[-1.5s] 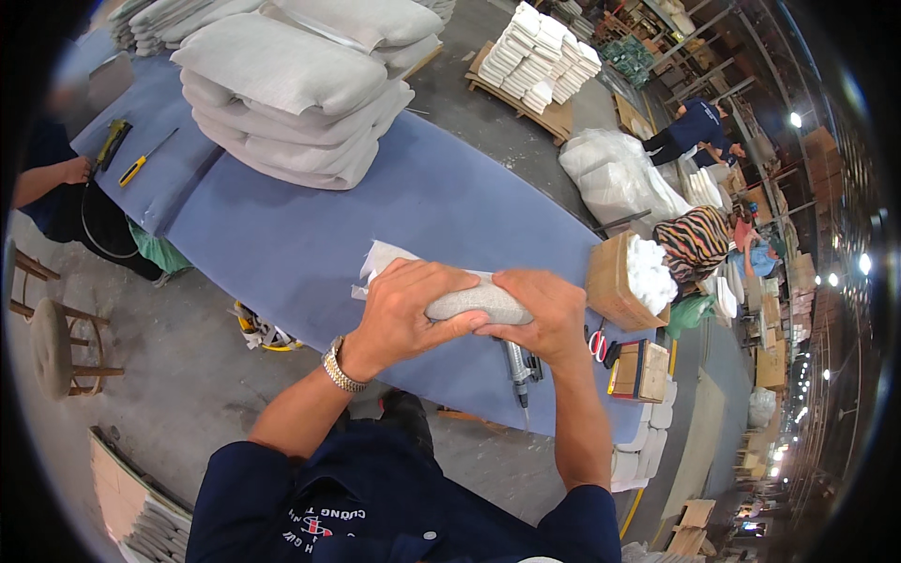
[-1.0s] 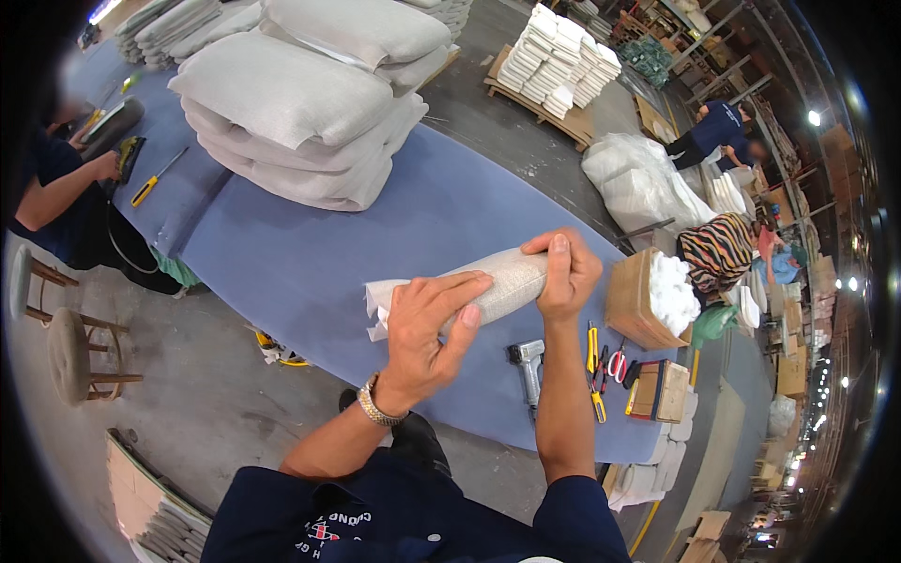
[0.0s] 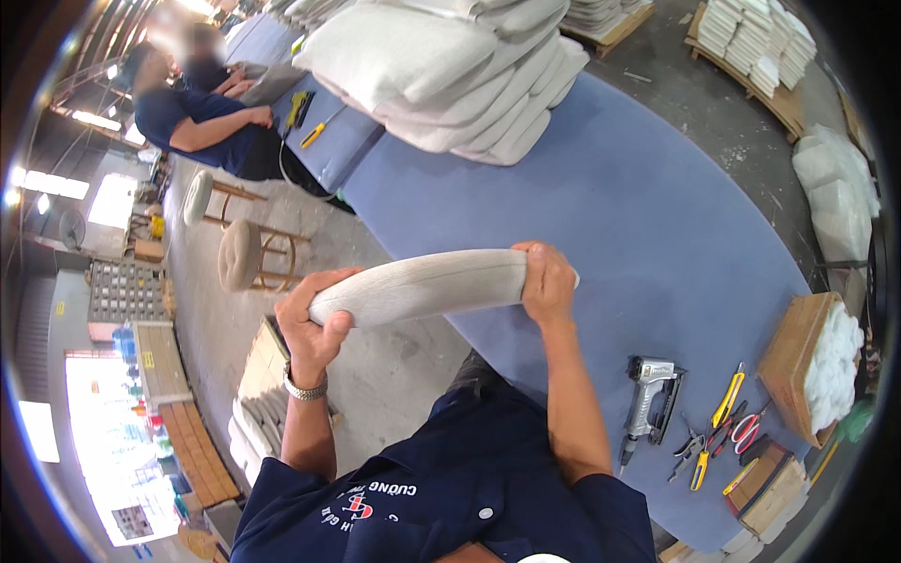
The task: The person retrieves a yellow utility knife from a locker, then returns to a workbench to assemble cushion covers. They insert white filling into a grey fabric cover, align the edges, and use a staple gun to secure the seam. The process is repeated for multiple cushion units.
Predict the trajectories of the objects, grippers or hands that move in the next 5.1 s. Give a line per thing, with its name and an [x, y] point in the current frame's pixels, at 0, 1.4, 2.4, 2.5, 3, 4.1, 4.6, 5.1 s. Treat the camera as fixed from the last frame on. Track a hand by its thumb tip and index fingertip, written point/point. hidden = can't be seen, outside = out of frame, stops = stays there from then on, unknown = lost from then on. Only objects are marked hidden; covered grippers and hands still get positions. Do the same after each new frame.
grey fabric-covered cushion: [436, 286] [554, 338] [556, 352] [558, 348] [559, 339] [575, 313] [636, 306] [608, 306]
left hand: [353, 311]/[347, 276] [500, 320]/[500, 293] [538, 309]/[525, 316] [543, 303]/[531, 308] [606, 284]/[587, 290] [633, 252]/[614, 251] [671, 327]/[688, 256] [681, 351]/[705, 292]
right hand: [538, 246]/[519, 253] [674, 308]/[662, 309] [671, 320]/[659, 317] [668, 317]/[657, 315] [652, 307]/[643, 307] [695, 268]/[668, 283] [692, 317]/[713, 281] [695, 346]/[718, 314]

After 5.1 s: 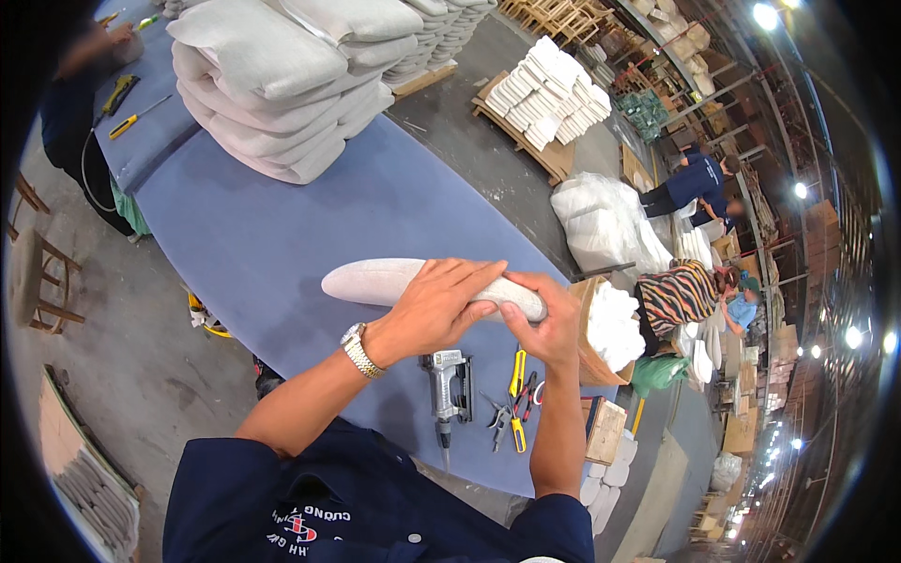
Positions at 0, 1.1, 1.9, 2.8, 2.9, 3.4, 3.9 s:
grey fabric-covered cushion: [422, 286] [371, 258] [387, 266] [399, 294] [400, 291] [409, 271] [412, 267]
left hand: [491, 307]/[502, 264] [288, 170]/[328, 195] [375, 221]/[384, 195] [417, 219]/[411, 230] [419, 218]/[416, 223] [414, 215]/[424, 220] [410, 229]/[420, 239]
right hand: [501, 303]/[513, 279] [450, 269]/[441, 238] [454, 241]/[440, 229] [432, 233]/[436, 216] [433, 230]/[436, 218] [441, 223]/[438, 230] [441, 231]/[438, 241]

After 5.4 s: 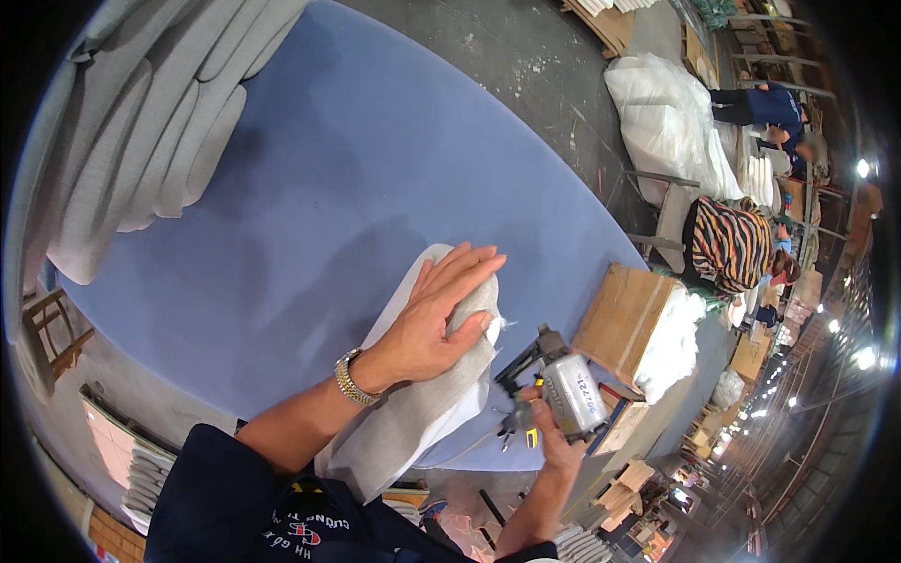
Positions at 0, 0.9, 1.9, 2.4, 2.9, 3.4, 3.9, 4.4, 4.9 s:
grey fabric-covered cushion: [415, 383] [411, 369] [406, 354] [414, 383] [426, 487] outside [384, 526] [212, 393] [210, 396]
silver pneumatic staple gun: [560, 391] [545, 357] [534, 352] [542, 328] [483, 406] [429, 438] stops
left hand: [477, 321]/[498, 261] [496, 278]/[511, 281] [519, 260]/[482, 290] [527, 249]/[506, 273] [640, 374]/[528, 417] outside outside outside/[114, 519] [129, 459]/[138, 427]
right hand: [530, 403]/[556, 369] [541, 395]/[531, 312] [523, 363]/[522, 298] [536, 346]/[533, 287] [463, 397]/[487, 363] [604, 486]/[620, 430] [511, 414]/[395, 379] [340, 319]/[338, 293] [286, 496]/[277, 483]

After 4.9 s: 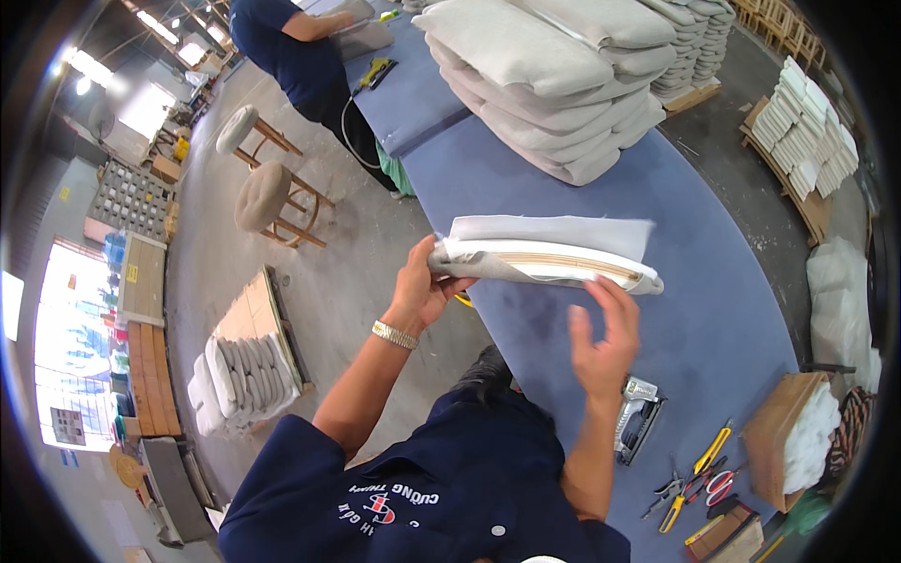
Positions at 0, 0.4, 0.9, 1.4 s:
grey fabric-covered cushion: [546, 258] [542, 284] [642, 303] [642, 292]
left hand: [434, 237]/[451, 241] [450, 295]/[449, 282] [555, 321]/[565, 318] [560, 310]/[579, 321]
right hand: [578, 311]/[593, 286] [486, 327]/[499, 317] [573, 340]/[579, 332] [570, 343]/[590, 327]

